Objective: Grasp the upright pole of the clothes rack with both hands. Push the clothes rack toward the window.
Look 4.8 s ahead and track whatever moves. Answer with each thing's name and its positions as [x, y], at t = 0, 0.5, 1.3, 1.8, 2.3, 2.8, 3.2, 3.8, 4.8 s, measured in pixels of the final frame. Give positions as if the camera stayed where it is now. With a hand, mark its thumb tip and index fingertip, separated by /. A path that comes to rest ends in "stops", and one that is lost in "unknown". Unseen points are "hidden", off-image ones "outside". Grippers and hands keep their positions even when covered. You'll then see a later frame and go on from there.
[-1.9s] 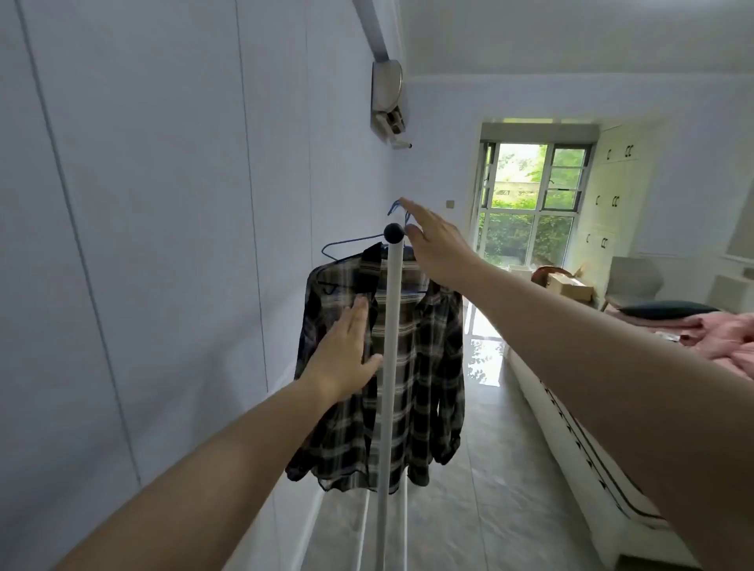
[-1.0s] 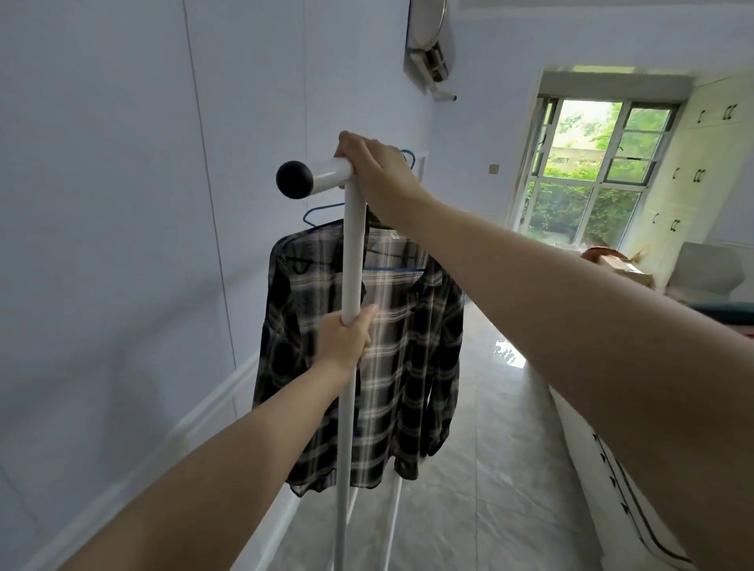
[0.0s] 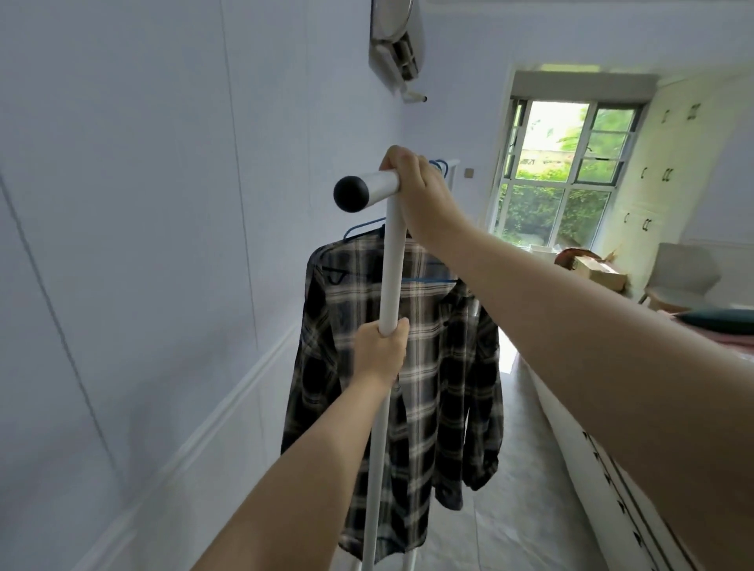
white wheeled clothes rack with plaid shirt: [382, 406] [401, 336] [442, 283] [453, 265] [460, 250] [473, 239] [481, 230] [486, 222] [498, 212]
left hand: [406, 321]/[400, 346] [425, 280]/[417, 295] [453, 244]/[449, 254] [466, 230]/[462, 239] [473, 221]/[469, 228] [482, 213]/[479, 219] [490, 209]/[486, 214] [494, 203]/[492, 208] [505, 196]/[502, 200]
right hand: [402, 164]/[389, 185] [423, 162]/[411, 177] [457, 163]/[451, 172] [466, 161]/[464, 169] [474, 160]/[469, 166] [486, 162]/[483, 168] [491, 162]/[488, 167] [496, 161]/[492, 166] [507, 161]/[504, 166]

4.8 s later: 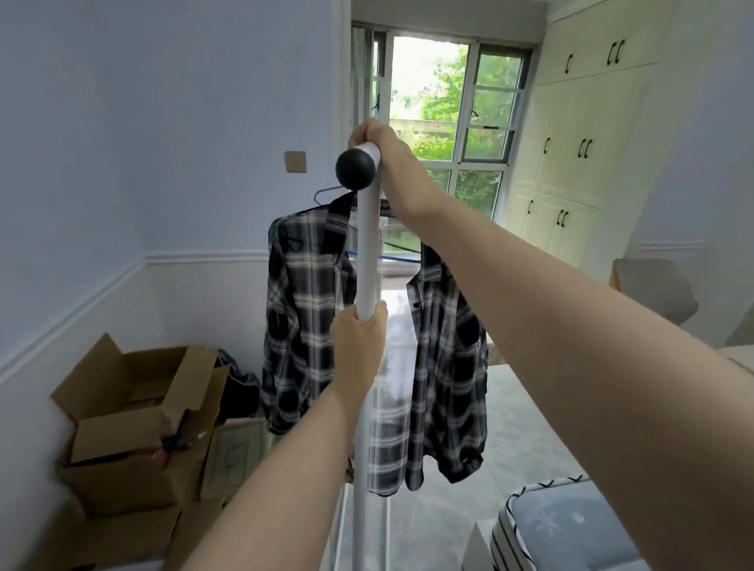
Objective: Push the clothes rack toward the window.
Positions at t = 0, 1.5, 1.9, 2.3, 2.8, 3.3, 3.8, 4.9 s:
white wheeled clothes rack with plaid shirt: [364, 412] [412, 244] [413, 230] [423, 219] [431, 207] [426, 202] [425, 207] [409, 200]
left hand: [384, 307]/[375, 329] [417, 214]/[411, 221] [420, 206]/[417, 213] [424, 198]/[421, 204] [428, 191]/[428, 196] [428, 185]/[427, 190] [423, 202]/[425, 203] [408, 207]/[410, 210]
right hand: [362, 134]/[352, 161] [416, 135]/[411, 146] [418, 135]/[414, 146] [425, 134]/[421, 143] [429, 135]/[427, 143] [427, 138]/[427, 144] [426, 162]/[416, 174] [407, 170]/[410, 177]

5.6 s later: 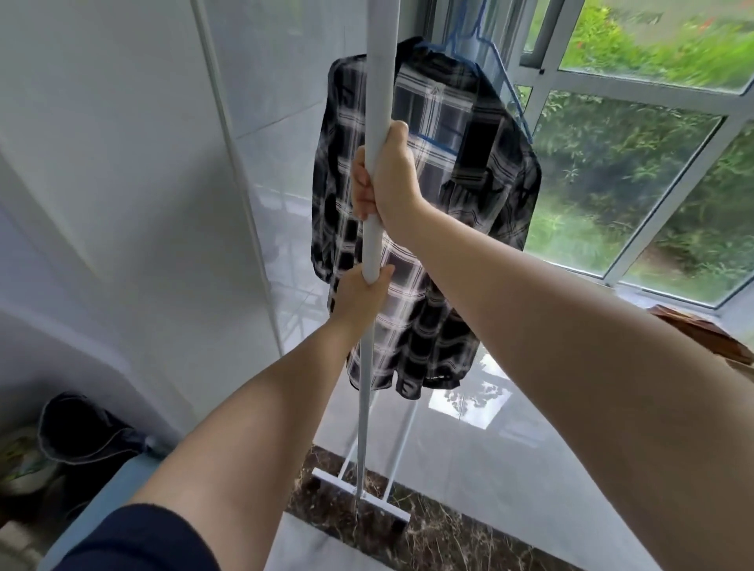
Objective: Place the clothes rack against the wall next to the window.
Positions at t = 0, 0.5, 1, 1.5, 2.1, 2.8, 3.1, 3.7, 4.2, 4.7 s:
white wheeled clothes rack with plaid shirt: [371, 265] [394, 224] [389, 181] [391, 163] [413, 144] [406, 171] [402, 180] [391, 171] [398, 162] [394, 155]
left hand: [390, 268]/[379, 289] [407, 229]/[400, 247] [403, 196]/[394, 211] [402, 175]/[393, 188] [419, 156]/[414, 170] [415, 196]/[410, 200] [408, 200]/[402, 208] [394, 191]/[389, 196] [401, 180]/[397, 184] [398, 175]/[395, 180]
right hand: [388, 132]/[371, 171] [407, 107]/[396, 145] [403, 88]/[389, 114] [404, 74]/[393, 101] [423, 65]/[416, 88] [395, 112]/[395, 126] [396, 140]/[397, 149] [383, 141]/[386, 140] [393, 132]/[393, 131] [391, 125]/[388, 130]

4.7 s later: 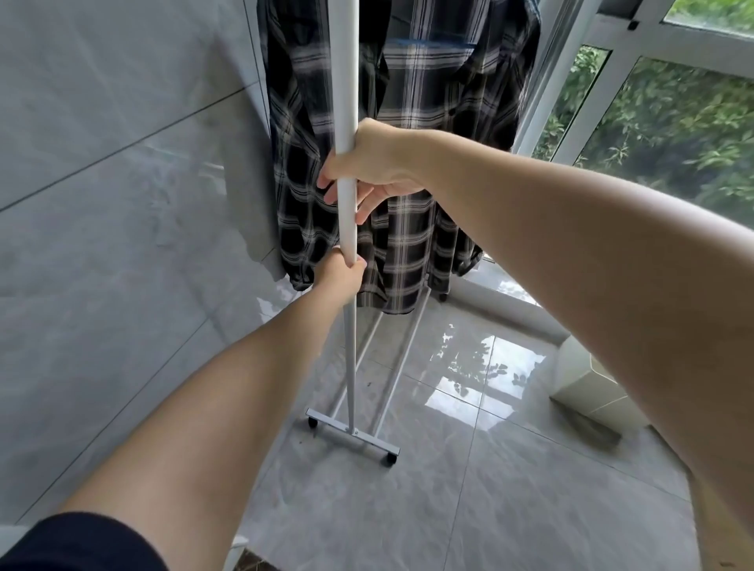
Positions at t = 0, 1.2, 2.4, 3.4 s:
white wheeled clothes rack with plaid shirt: [348, 230] [331, 243] [330, 213] [332, 190]
left hand: [360, 259]/[355, 261] [342, 268]/[339, 269] [330, 224]/[336, 221] [338, 201]/[333, 191]
right hand: [331, 181]/[328, 186] [307, 177]/[321, 176] [328, 145]/[323, 132] [343, 141]/[346, 95]

